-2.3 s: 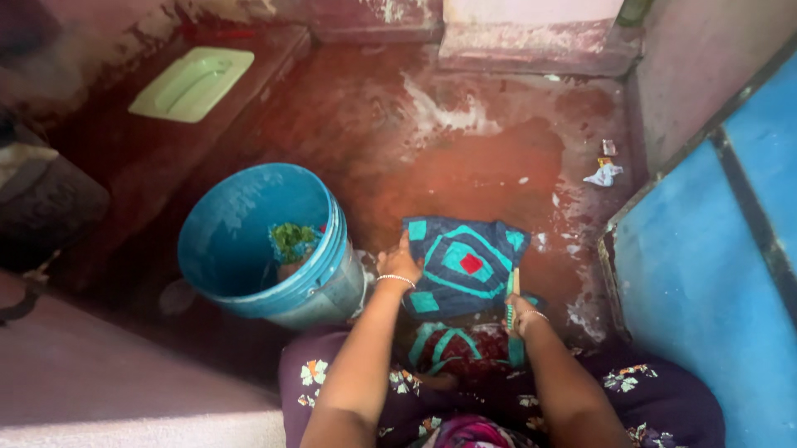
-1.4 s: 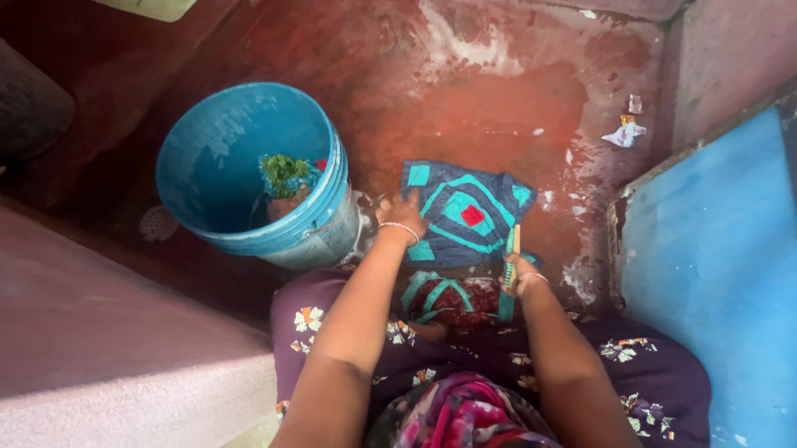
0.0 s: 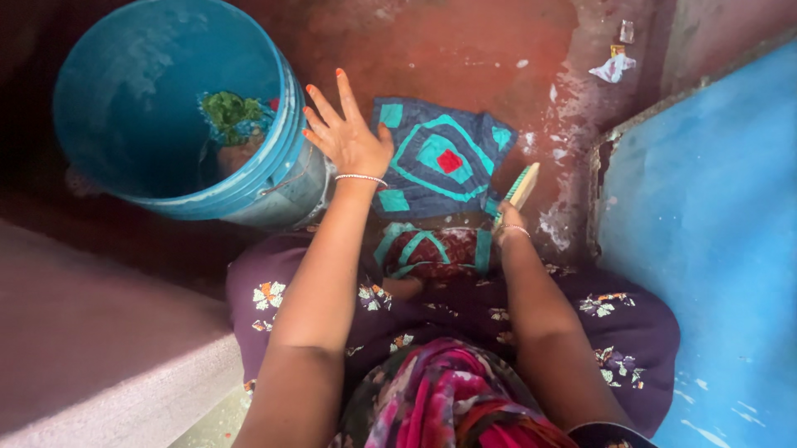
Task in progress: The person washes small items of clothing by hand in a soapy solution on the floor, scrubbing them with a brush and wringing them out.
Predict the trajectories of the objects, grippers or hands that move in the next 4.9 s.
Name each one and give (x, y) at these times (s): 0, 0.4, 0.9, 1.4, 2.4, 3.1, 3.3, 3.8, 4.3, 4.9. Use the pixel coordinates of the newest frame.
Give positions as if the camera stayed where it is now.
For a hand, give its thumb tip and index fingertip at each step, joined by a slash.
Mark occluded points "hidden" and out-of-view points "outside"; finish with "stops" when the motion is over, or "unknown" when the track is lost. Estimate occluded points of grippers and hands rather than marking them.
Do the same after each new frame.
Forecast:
blue cloth with teal diamond pattern: (441, 159) (441, 159) (441, 159) (411, 142) (459, 143) (500, 151) (495, 143) (463, 183) (467, 195) (534, 148)
wooden scrub brush with green bristles: (517, 197) (482, 186) (472, 175) (449, 124) (513, 236) stops
left hand: (383, 130)/(336, 72) (389, 132)/(347, 71) (400, 142)/(368, 83) (409, 158)/(389, 118) (439, 133)/(436, 114) (454, 131)/(464, 126) (442, 127)/(475, 140) (469, 158)/(464, 152) (486, 189)/(484, 176) (548, 218)/(569, 164)
right hand: (497, 199)/(498, 201) (471, 205)/(473, 204) (466, 199)/(469, 195) (465, 185)/(444, 147) (494, 172)/(473, 177) (477, 147)/(495, 150) (482, 147)/(498, 156) (477, 149)/(461, 151) (464, 160)/(454, 164) (561, 190)/(551, 148)

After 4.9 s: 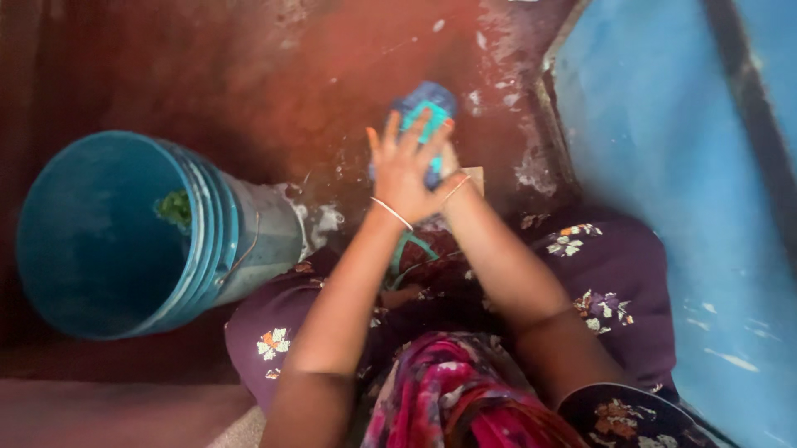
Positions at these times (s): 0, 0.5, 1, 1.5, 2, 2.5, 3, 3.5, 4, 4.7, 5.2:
blue cloth with teal diamond pattern: (423, 124) (418, 154) (440, 110) (412, 140) (403, 144) (399, 147) (407, 154) (383, 163) (402, 82) (412, 116) (414, 140)
wooden scrub brush with green bristles: (473, 184) (473, 184) (473, 184) (473, 184) (473, 184) (473, 184) (473, 184) (473, 184) (473, 184) (459, 208) (448, 175)
left hand: (458, 184)/(447, 130) (458, 143)/(432, 147) (511, 127)/(516, 94) (674, 203)/(732, 155) (672, 201)/(736, 138) (643, 187)/(729, 130) (407, 197)/(378, 168) (317, 172)/(303, 164) (363, 182)/(363, 161) (378, 204)/(378, 200) (382, 220)/(378, 217)
right hand: (468, 150)/(441, 117) (466, 108)/(428, 108) (467, 91)/(441, 87) (485, 110)/(467, 103) (479, 127)/(463, 115) (483, 122)/(456, 114) (449, 106)/(430, 97) (460, 60)/(432, 62) (503, 80)/(498, 80) (454, 209)/(486, 172) (460, 169)/(497, 142)

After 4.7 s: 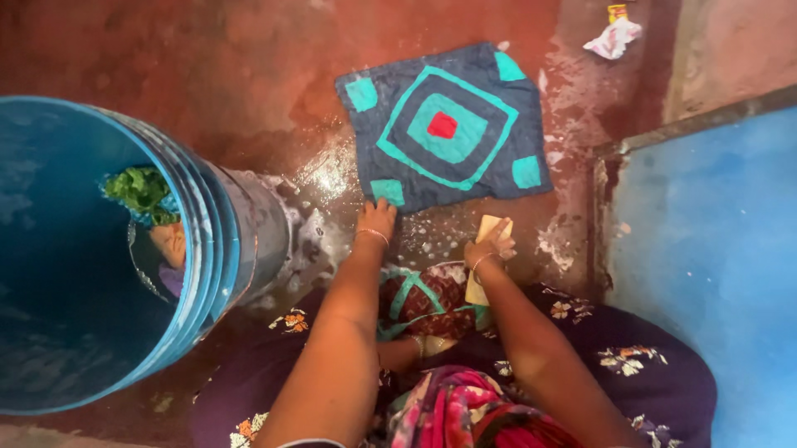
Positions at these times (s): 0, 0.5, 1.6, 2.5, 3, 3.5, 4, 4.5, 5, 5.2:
blue cloth with teal diamond pattern: (442, 126) (434, 150) (429, 148) (428, 150) (431, 150) (434, 149) (432, 151) (439, 150) (430, 149) (442, 149)
wooden scrub brush with green bristles: (487, 259) (495, 228) (380, 182) (418, 185) (503, 153) (509, 135) (370, 161) (402, 123) (491, 119) (407, 119)
left hand: (389, 216)/(389, 210) (389, 234)/(384, 228) (384, 247)/(358, 200) (395, 257)/(362, 207) (391, 255)/(357, 203) (384, 256)/(351, 205) (381, 259)/(347, 208) (386, 260)/(351, 209) stops
right hand: (466, 245)/(512, 219) (491, 210)/(537, 196) (388, 224)/(392, 185) (421, 227)/(433, 199) (483, 173)/(513, 155) (488, 170)/(509, 145) (377, 200)/(368, 172) (393, 169)/(397, 152) (472, 132)/(490, 113) (399, 162)/(409, 150)

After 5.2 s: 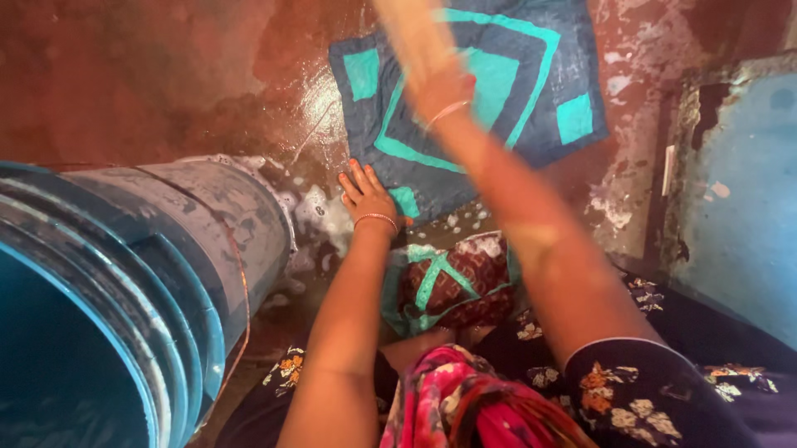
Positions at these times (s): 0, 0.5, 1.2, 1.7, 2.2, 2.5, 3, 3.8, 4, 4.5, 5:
blue cloth with teal diamond pattern: (473, 92) (459, 92) (455, 120) (436, 165) stops
wooden scrub brush with green bristles: (417, 35) (545, 14) (479, 201) (482, 283) (577, 394) (617, 370) (618, 274) (602, 325) (619, 307) (614, 253) (597, 257)
left hand: (413, 221)/(362, 164) (415, 220)/(365, 165) (392, 196)/(368, 151) (375, 213)/(367, 188) (304, 211)/(285, 167) (302, 213)/(288, 171) (324, 231)/(314, 211) (317, 233)/(311, 216) (318, 239)/(310, 220) (345, 221)/(342, 198) (349, 216)/(343, 179)
right hand: (412, 91)/(423, 68) (531, 22)/outside (466, 185)/(479, 138) (477, 196)/(504, 139) (564, 154)/(545, 153) (608, 156)/(580, 155) (626, 122)/(593, 135) (609, 131)/(567, 138) (597, 137)/(573, 133) (590, 140)/(577, 134) (585, 141)/(569, 134)

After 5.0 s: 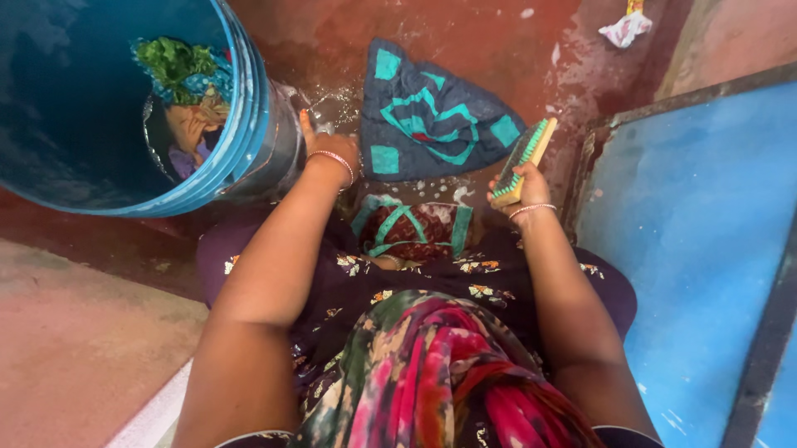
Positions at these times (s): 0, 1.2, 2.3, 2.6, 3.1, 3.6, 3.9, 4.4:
blue cloth with teal diamond pattern: (427, 119) (453, 123) (468, 140) (441, 155) (417, 211) (407, 197) stops
wooden scrub brush with green bristles: (523, 162) (456, 226) (478, 260) stops
left hand: (347, 161)/(351, 137) (422, 121)/(422, 108) (446, 138)/(446, 124) (428, 112)/(433, 120) (408, 88)/(420, 100) (399, 83)/(418, 92) (399, 86)/(422, 93) (418, 84)/(430, 87)
right hand: (517, 168)/(507, 168) (459, 200)/(490, 178) (492, 128)/(500, 119) (466, 109)/(477, 96) (395, 145)/(404, 147) (384, 127)/(393, 130) (372, 138)/(387, 149) (426, 101)/(427, 91)

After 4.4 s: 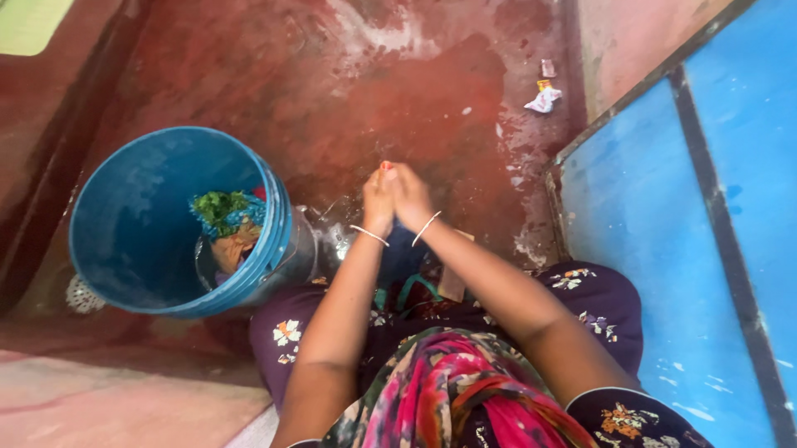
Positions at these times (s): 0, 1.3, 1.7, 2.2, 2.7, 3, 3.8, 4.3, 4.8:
blue cloth with teal diamond pattern: (401, 246) (421, 225) (411, 240) (413, 241) (401, 229) (412, 228) (419, 218) (441, 205) (405, 242)
left hand: (386, 167)/(397, 167) (376, 168)/(385, 185) (379, 169)/(391, 186) (372, 167)/(387, 180) (385, 174)/(395, 173) (390, 183)/(387, 178) (396, 169)/(414, 170) (382, 164)/(398, 163) (367, 165)/(380, 177)
right hand: (390, 175)/(391, 169) (357, 227)/(370, 227) (380, 153)/(390, 175) (354, 195)/(364, 203) (398, 151)/(391, 171) (405, 182)/(425, 186) (407, 143)/(416, 143) (387, 178)/(392, 165) (375, 189)/(377, 181)

